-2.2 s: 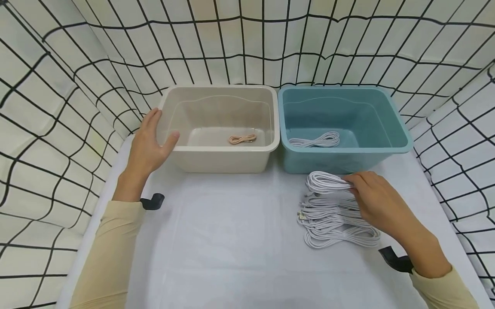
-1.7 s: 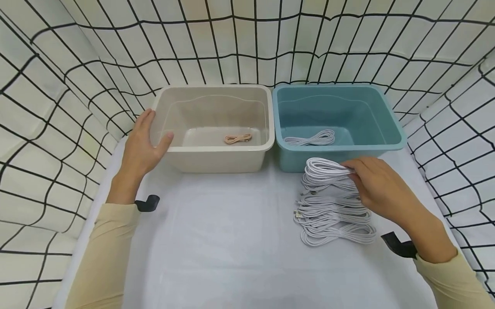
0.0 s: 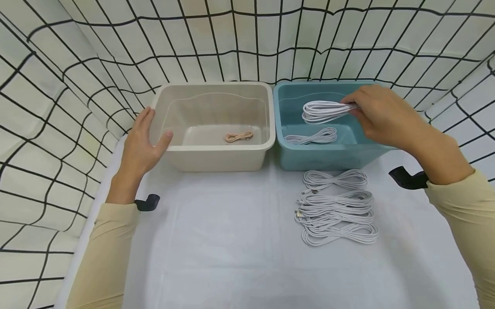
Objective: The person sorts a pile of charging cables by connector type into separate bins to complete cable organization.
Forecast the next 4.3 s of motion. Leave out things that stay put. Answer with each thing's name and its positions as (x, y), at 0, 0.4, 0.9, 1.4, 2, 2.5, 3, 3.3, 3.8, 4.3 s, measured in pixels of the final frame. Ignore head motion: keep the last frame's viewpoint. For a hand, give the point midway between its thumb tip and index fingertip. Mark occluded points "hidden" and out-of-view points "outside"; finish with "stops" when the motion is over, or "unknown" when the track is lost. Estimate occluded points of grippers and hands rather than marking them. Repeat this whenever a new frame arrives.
coiled white charging cable: (333, 110) (330, 97) (318, 119) (311, 129) stops
right hand: (337, 108) (335, 93) (325, 84) (331, 95) (333, 128) (334, 160) (321, 192) (320, 198) stops

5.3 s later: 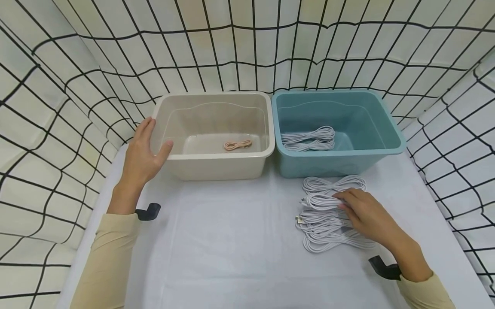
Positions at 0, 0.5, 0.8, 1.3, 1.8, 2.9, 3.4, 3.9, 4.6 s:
coiled white charging cable: (331, 201) (333, 198) (333, 195) (332, 189) (335, 172) (330, 126) (325, 127) (315, 145) (315, 145)
right hand: (327, 202) (330, 199) (330, 197) (331, 189) (335, 171) (327, 125) (326, 114) (325, 120) (328, 159)

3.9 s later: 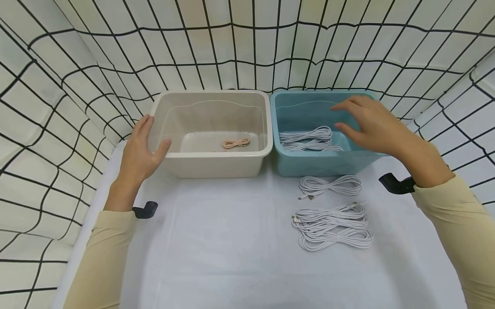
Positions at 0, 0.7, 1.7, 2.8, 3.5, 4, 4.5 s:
coiled white charging cable: (331, 213) (331, 213) (331, 213) (328, 214) (329, 209) (330, 201) (333, 189)
right hand: (323, 121) (325, 160) (316, 211) (316, 212) (322, 209) (325, 202) (330, 188)

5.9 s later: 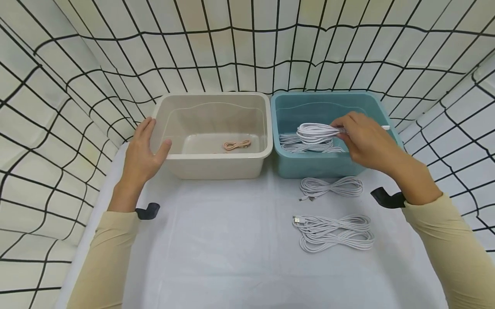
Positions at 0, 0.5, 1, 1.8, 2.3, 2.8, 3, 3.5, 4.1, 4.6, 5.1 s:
coiled white charging cable: (326, 132) (321, 111) (309, 139) stops
right hand: (326, 132) (319, 110) (318, 105) (323, 138) (325, 167) (326, 193) (325, 204) (323, 221) stops

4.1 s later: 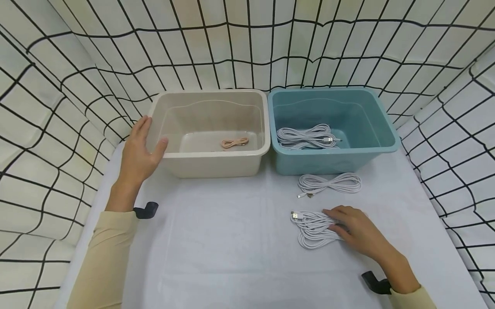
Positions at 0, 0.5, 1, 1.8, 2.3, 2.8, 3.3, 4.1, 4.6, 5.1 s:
coiled white charging cable: (327, 221) (327, 221) (327, 220) (327, 215) (328, 211) (328, 207) (332, 195) (333, 169) (330, 145) (326, 123)
right hand: (316, 219) (315, 220) (318, 219) (326, 215) (326, 212) (327, 208) (334, 199) (336, 171) (332, 145) (327, 125)

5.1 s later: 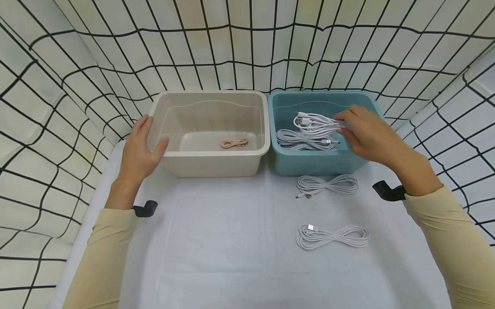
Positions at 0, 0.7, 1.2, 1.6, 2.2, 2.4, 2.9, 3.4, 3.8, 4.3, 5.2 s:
coiled white charging cable: (325, 124) (308, 141) stops
coiled white charging cable: (333, 236) (333, 236) (333, 236) (333, 236) (333, 236) (333, 236) (333, 236) (327, 236) (328, 235) (328, 235) (324, 225)
right hand: (326, 126) (324, 120) (325, 141) (323, 158) (318, 198) (318, 210) (314, 230) (316, 236) (314, 236) (314, 236) (317, 227)

